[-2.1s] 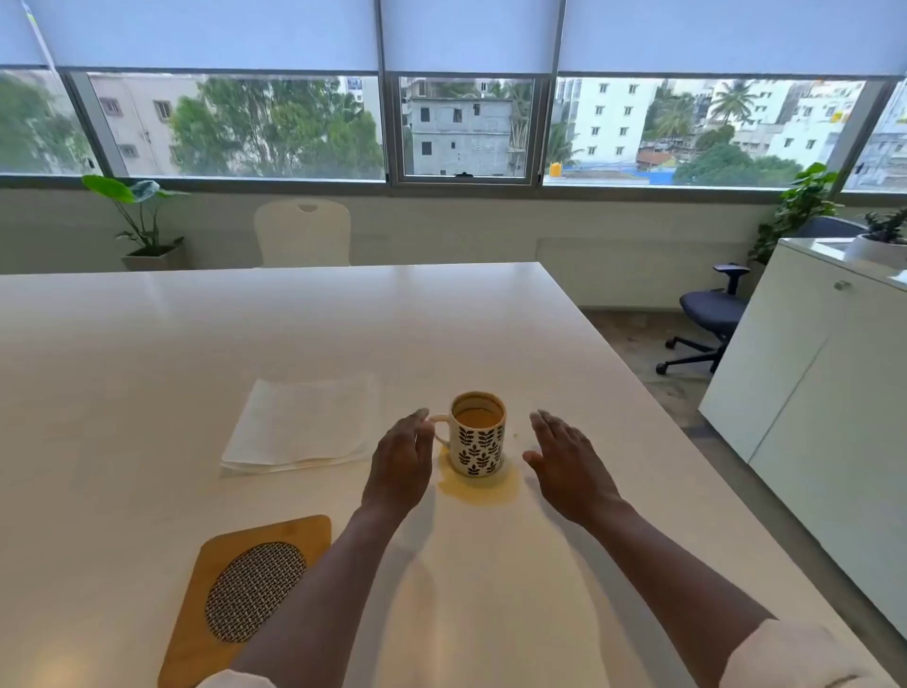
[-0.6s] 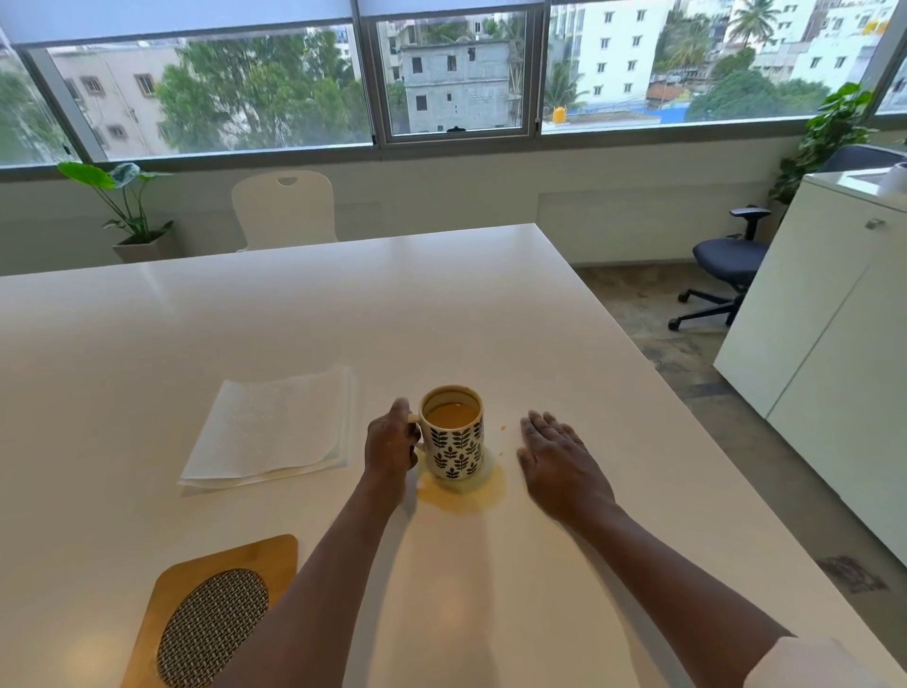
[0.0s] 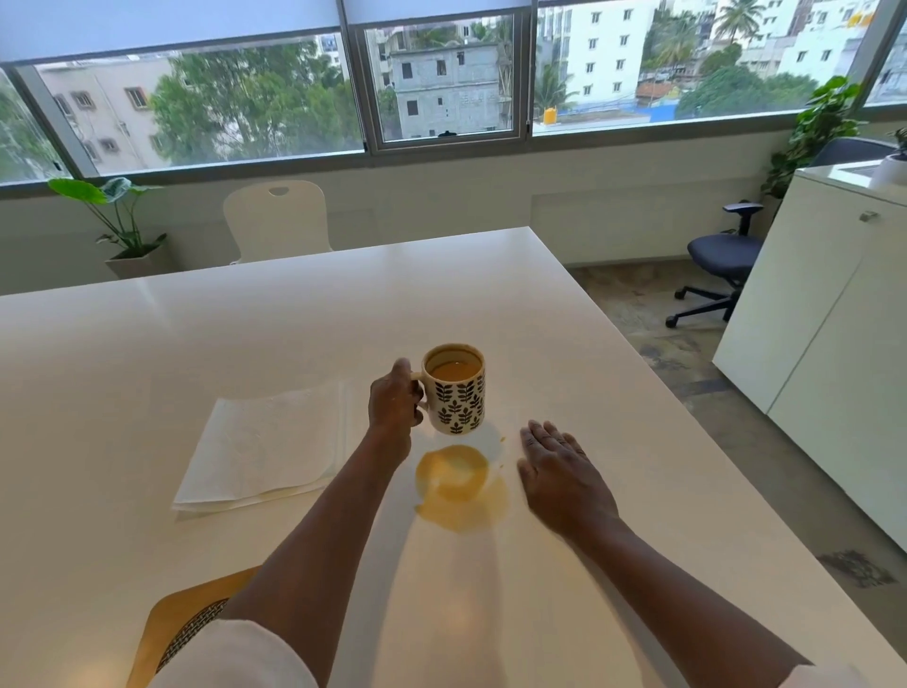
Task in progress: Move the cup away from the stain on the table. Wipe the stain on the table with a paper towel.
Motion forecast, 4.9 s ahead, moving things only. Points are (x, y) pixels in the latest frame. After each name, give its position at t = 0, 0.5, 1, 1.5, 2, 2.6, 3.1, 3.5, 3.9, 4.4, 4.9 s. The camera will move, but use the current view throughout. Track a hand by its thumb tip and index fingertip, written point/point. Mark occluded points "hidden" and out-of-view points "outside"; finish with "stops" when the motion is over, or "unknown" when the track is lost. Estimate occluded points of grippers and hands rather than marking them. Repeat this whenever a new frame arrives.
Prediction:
leaf-patterned mug: (455, 389) (462, 363) stops
left hand: (406, 368)/(412, 390) (418, 347)/(426, 366) (422, 337)/(431, 356) (421, 338)/(432, 357) (419, 341)/(432, 360) (412, 337)/(428, 354) (397, 358)/(397, 371) (344, 406)/(342, 408) (255, 435)/(250, 429) (210, 458)/(194, 443) (198, 467)/(180, 444)
right hand: (523, 456)/(526, 421) (521, 456)/(534, 417) (521, 456)/(533, 417) (520, 455)/(532, 417) (521, 455)/(533, 417) (521, 454)/(532, 415) (521, 455)/(532, 418) (523, 458)/(534, 421) (472, 446)/(483, 409) (359, 455)/(353, 417) (329, 457)/(317, 458)

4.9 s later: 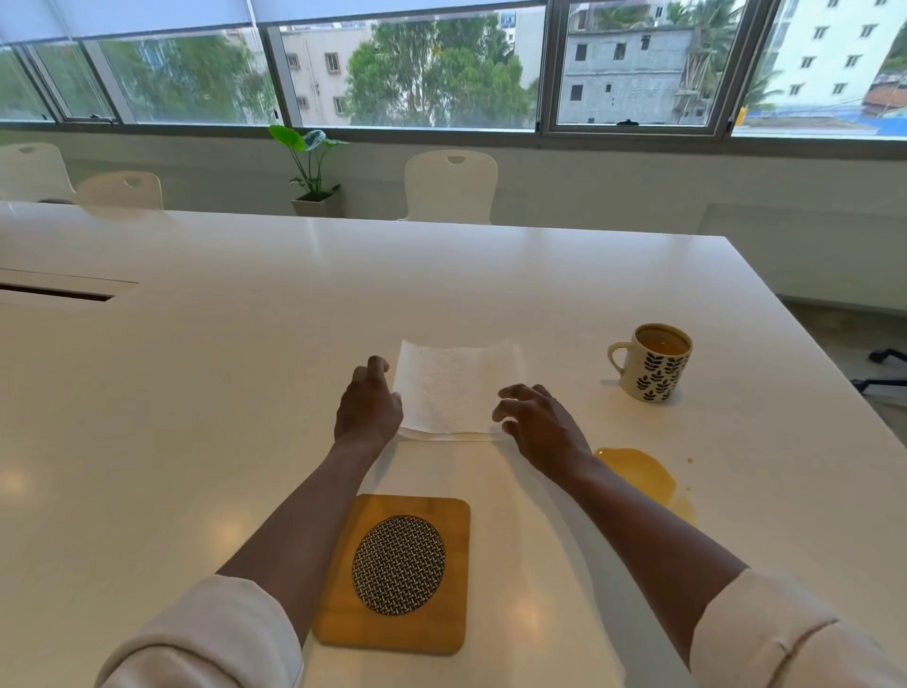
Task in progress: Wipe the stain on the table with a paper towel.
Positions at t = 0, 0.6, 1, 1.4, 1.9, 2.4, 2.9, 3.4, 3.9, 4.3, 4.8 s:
white paper towel: (456, 387) (451, 385) (455, 367) (489, 345) (554, 374) (635, 417) (661, 430) (670, 483) (683, 494) (695, 464) (745, 420)
left hand: (393, 394)/(382, 369) (393, 375)/(379, 361) (451, 408)/(420, 356) (487, 355)/(475, 320) (509, 340)/(507, 329) (580, 399)/(583, 375) (599, 423)/(604, 399) (555, 426)/(574, 404) (661, 481)/(654, 465) (680, 458)/(663, 440) (588, 447)/(594, 436)
right hand: (507, 422)/(495, 419) (517, 376)/(498, 373) (498, 328)/(485, 316) (523, 294)/(513, 282) (642, 352)/(675, 317) (692, 426)/(694, 395) (725, 430)/(730, 404) (744, 454)/(736, 459) (735, 432)/(718, 411) (721, 447)/(699, 438) (766, 426)/(772, 446)

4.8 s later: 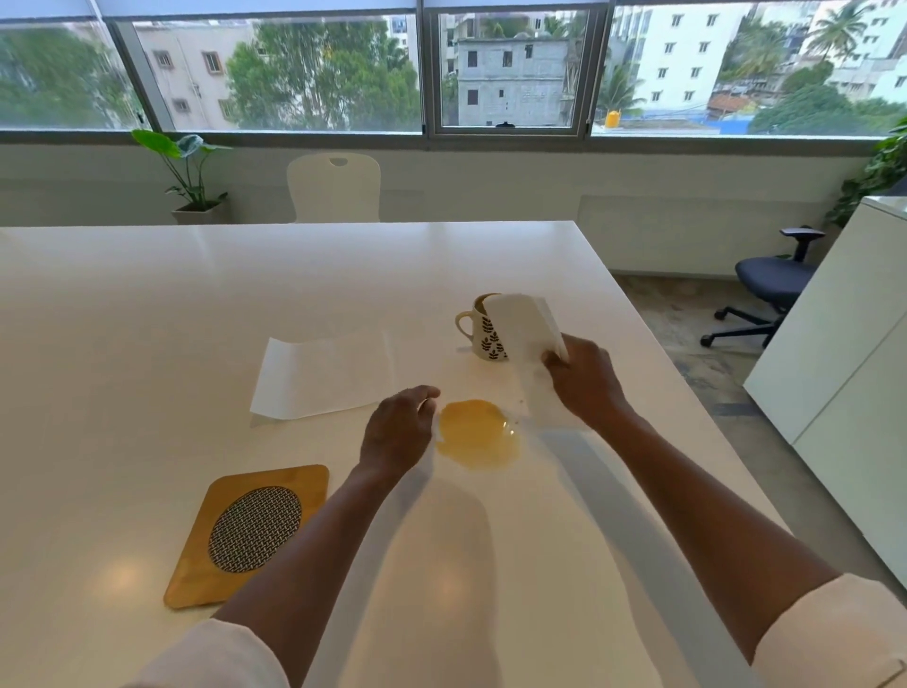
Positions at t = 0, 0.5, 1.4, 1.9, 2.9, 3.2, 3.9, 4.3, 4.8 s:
white paper towel: (531, 355) (501, 388) (454, 434) (491, 470) (513, 412) (523, 419) (503, 405) (440, 433) (489, 470)
left hand: (429, 400)/(437, 391) (405, 420)/(405, 395) (396, 411)/(398, 396) (399, 415)/(402, 398) stops
right hand: (551, 358)/(552, 372) (530, 393)/(509, 373) (481, 444)/(453, 416) (520, 483)/(490, 457) (550, 407)/(527, 397) (543, 438)/(537, 425) (508, 418)/(498, 396) (432, 453)/(420, 430) (495, 479)/(480, 449)

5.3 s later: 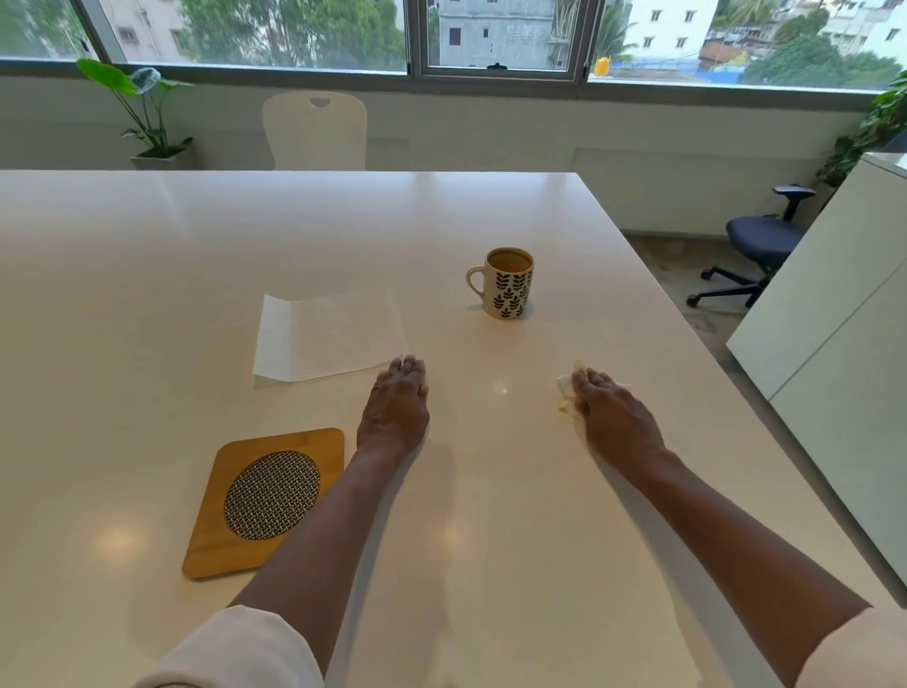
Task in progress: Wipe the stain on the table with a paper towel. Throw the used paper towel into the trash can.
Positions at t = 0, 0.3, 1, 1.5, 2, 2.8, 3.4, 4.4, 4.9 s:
white paper towel: (571, 387) (529, 395) (533, 349) (460, 404) (530, 468) (605, 418) (863, 482) (883, 655) (809, 666)
left hand: (414, 380)/(414, 355) (414, 381)/(414, 356) (415, 381)/(415, 355) (416, 381)/(415, 356) (415, 382)/(415, 359) (588, 415)/(597, 370) (839, 463)/(833, 447) (858, 644)/(864, 631) (800, 660)/(806, 651)
right hand: (586, 397)/(579, 371) (537, 398)/(531, 378) (547, 344)/(532, 337) (475, 407)/(460, 408) (533, 446)/(509, 459) (602, 404)/(600, 394) (839, 459)/(833, 456) (866, 645)/(871, 637) (806, 665)/(798, 645)

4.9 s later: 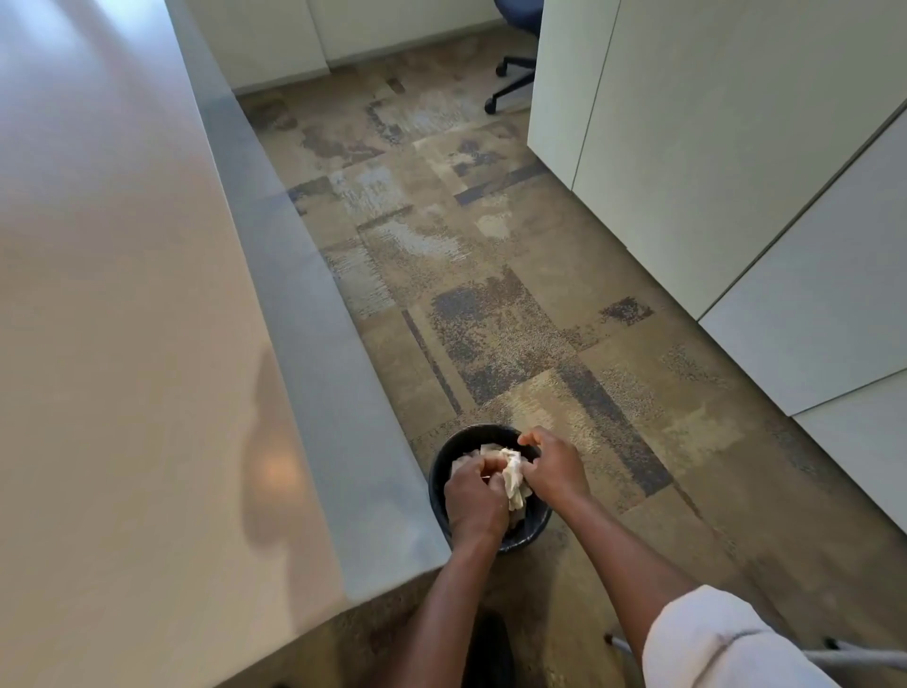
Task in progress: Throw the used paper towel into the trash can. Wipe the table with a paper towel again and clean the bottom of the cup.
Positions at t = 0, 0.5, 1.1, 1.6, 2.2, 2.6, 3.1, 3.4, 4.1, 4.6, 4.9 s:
left hand: (499, 473)/(506, 460) (506, 469)/(505, 453) (535, 278)/(510, 231) (133, 108)/(80, 20) outside outside outside outside outside outside outside
right hand: (526, 465)/(519, 448) (534, 446)/(527, 440) (536, 261)/(525, 272) (234, 53)/(243, 73) outside outside outside outside outside outside outside

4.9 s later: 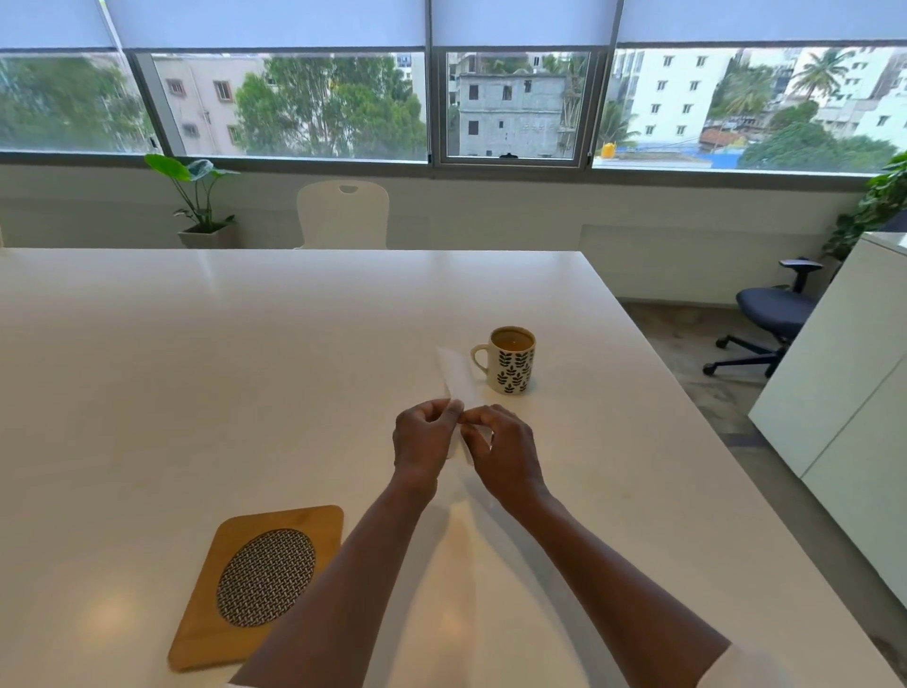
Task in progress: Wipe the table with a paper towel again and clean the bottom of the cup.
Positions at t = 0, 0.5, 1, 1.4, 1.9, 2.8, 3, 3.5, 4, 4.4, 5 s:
white paper towel: (459, 397) (489, 416) (508, 435) (534, 413) (525, 448) (579, 552) (637, 487) (510, 479) (566, 559) (517, 475) (477, 540)
left hand: (456, 401)/(460, 406) (465, 414)/(467, 416) (486, 436)/(483, 429) (454, 433)/(463, 425) (416, 446)/(413, 423) stops
right hand: (466, 425)/(459, 417) (513, 404)/(536, 391) (520, 426)/(525, 416) (548, 414)/(541, 412) (525, 461)/(523, 428) (580, 578)/(558, 529) (636, 503)/(627, 469) (491, 488)/(485, 458) (569, 587)/(544, 543) (511, 497)/(501, 463) (477, 573)/(456, 534)

